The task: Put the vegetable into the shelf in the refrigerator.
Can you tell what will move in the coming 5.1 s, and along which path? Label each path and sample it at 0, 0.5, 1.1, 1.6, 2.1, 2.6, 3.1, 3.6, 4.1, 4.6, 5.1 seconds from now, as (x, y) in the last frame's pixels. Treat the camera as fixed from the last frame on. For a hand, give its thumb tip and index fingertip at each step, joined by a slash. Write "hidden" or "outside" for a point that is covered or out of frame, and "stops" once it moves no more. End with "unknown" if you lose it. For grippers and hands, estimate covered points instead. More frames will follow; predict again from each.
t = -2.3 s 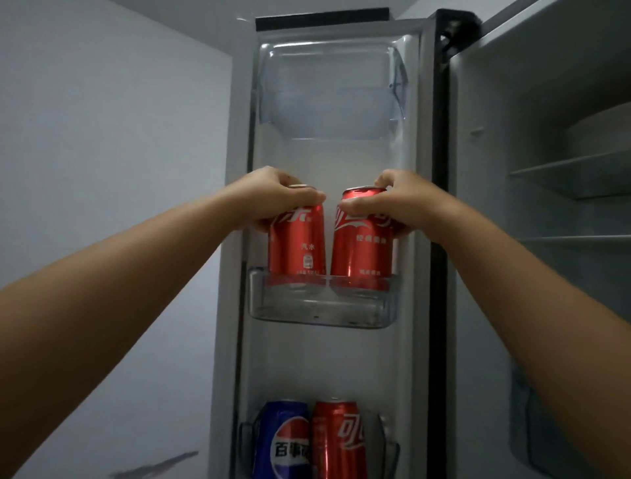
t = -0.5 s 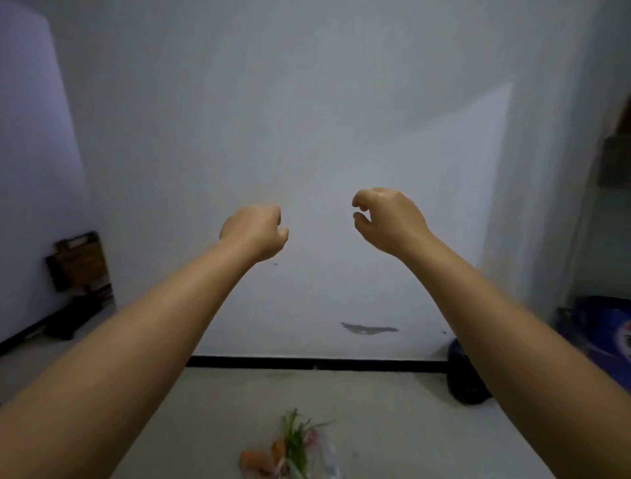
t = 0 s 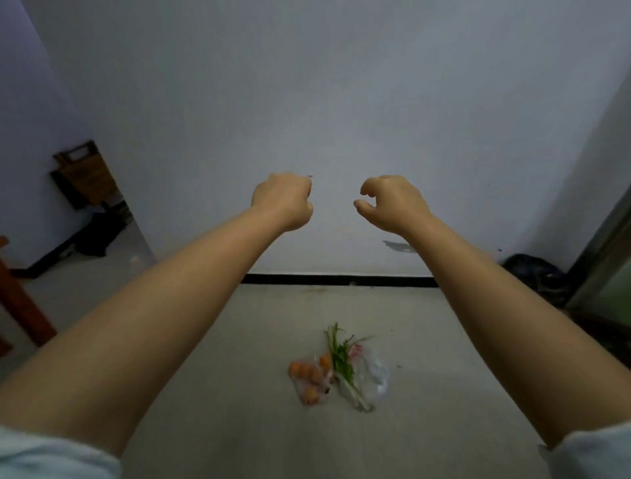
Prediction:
bunch of cilantro: (342, 361) (342, 361) (342, 361) (342, 361) (345, 362) (347, 349) (345, 347) (349, 349) (333, 328) stops
thick green garlic stalks: (344, 378) (344, 378) (344, 378) (344, 378) (344, 378) (344, 378) (342, 377) (349, 367) (350, 350) (358, 346) (371, 329)
left hand: (304, 196)/(302, 188) (331, 257)/(329, 257) (333, 353)/(331, 355) (340, 370)/(337, 371) (339, 379)/(341, 365) (348, 351)/(348, 346) (349, 350)/(343, 341) (354, 353)/(351, 347) (333, 320)/(332, 322) (339, 319)/(339, 319) (337, 324)/(338, 324)
right hand: (356, 198)/(362, 189) (361, 253)/(368, 254) (359, 355)/(360, 357) (354, 386)/(358, 383) (359, 380)/(360, 382) (370, 353)/(371, 352) (354, 400)/(355, 399) (365, 376)/(364, 373) (366, 362)/(371, 364) (375, 350)/(378, 355) (378, 348)/(378, 353)

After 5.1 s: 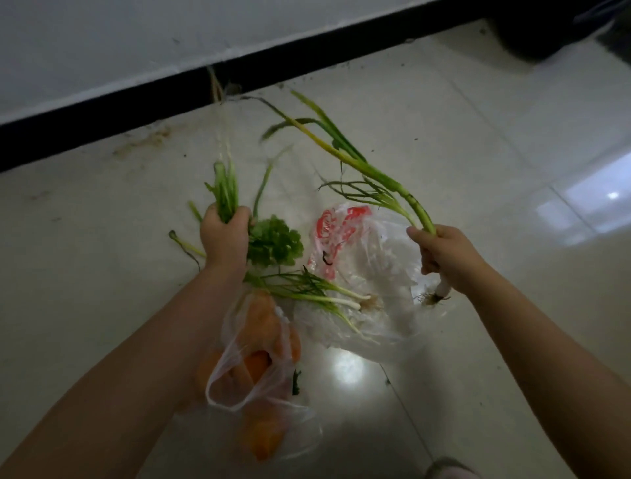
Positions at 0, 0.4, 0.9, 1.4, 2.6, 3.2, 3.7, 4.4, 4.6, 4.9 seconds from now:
bunch of cilantro: (237, 217) (220, 249) (239, 259) (242, 258) hidden hidden hidden hidden hidden hidden
thick green garlic stalks: (380, 180) (337, 193) (318, 249) (289, 290) hidden hidden hidden hidden hidden hidden
left hand: (245, 212)/(247, 211) (228, 247)/(223, 250) (244, 257)/(237, 255) (253, 259)/(242, 247) unknown
right hand: (405, 228)/(424, 247) (375, 240)/(378, 255) (370, 268)/(373, 267) (333, 300)/(333, 291) unknown

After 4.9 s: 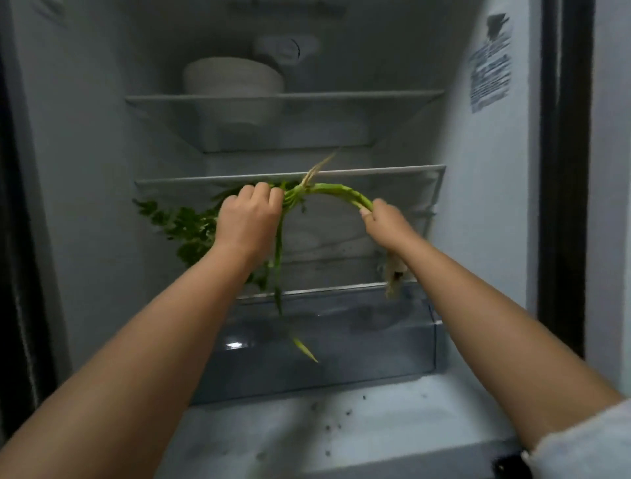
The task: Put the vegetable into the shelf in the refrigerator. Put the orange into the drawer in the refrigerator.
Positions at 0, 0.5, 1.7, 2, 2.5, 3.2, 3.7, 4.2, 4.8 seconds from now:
bunch of cilantro: (237, 219) (244, 245) (285, 258) (287, 262) (287, 262) (287, 262) (287, 262) (287, 262) hidden
thick green garlic stalks: (335, 191) (313, 247) (340, 267) (345, 266) (345, 266) (345, 266) (345, 266) (345, 266) hidden
clear refrigerator drawer: (315, 344) (315, 344) (315, 344) (315, 344) (319, 349) (348, 427) (343, 416) (343, 416) hidden
left hand: (249, 249)/(260, 225) (266, 232)/(270, 219) (322, 262)/(316, 248) (314, 254)/(312, 256) (293, 318)/(284, 316) (255, 419)/(286, 379) (271, 446)/(264, 370) unknown
right hand: (363, 208)/(373, 212) (344, 249)/(344, 250) (364, 262)/(368, 262) (348, 272)/(350, 269) (367, 335)/(367, 312) (449, 396)/(432, 372) (462, 444)/(429, 342) unknown

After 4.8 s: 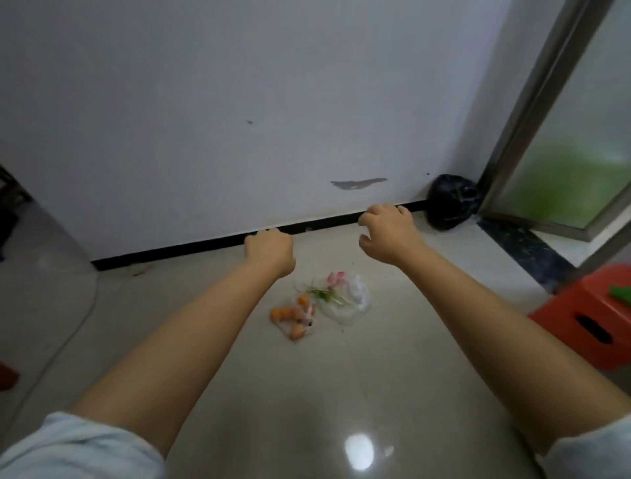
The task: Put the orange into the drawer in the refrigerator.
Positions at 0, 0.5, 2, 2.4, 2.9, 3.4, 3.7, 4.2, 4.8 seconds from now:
bunch of thin scallions: (326, 295) (326, 295) (321, 296) (319, 286) (301, 295) (304, 287) (308, 286) (296, 295) (311, 291)
left hand: (285, 250)/(280, 249) (271, 243)/(270, 243) (305, 299)/(304, 300) (302, 308)/(299, 308) (295, 292)/(293, 294) (297, 319)/(303, 314) (271, 321)/(284, 308) (271, 322)/(281, 321) (298, 299)/(299, 298)
right hand: (363, 231)/(363, 221) (336, 232)/(337, 231) (328, 306)/(331, 303) (325, 290)/(328, 292) (300, 306)/(305, 303) (310, 296)/(310, 294) (314, 291)/(316, 293) (300, 303)/(304, 296) (320, 298)/(319, 301)

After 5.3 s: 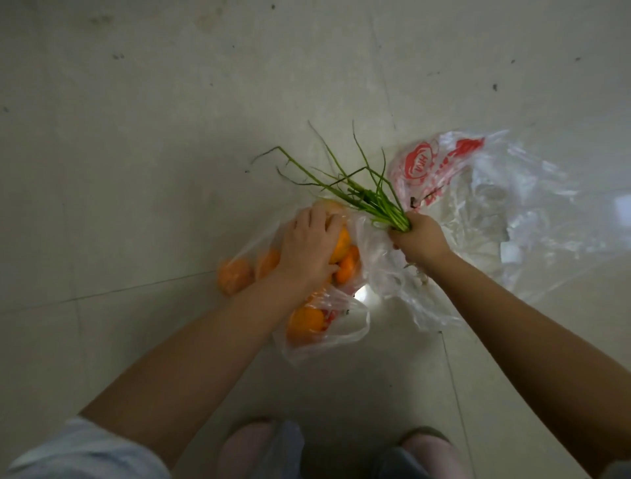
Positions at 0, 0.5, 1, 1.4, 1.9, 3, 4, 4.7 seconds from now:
bunch of thin scallions: (377, 204) (425, 226) hidden hidden hidden hidden hidden hidden
left hand: (340, 260)/(338, 210) (342, 278)/(323, 209) unknown
right hand: (394, 230)/(391, 232) (429, 263)/(433, 269) unknown

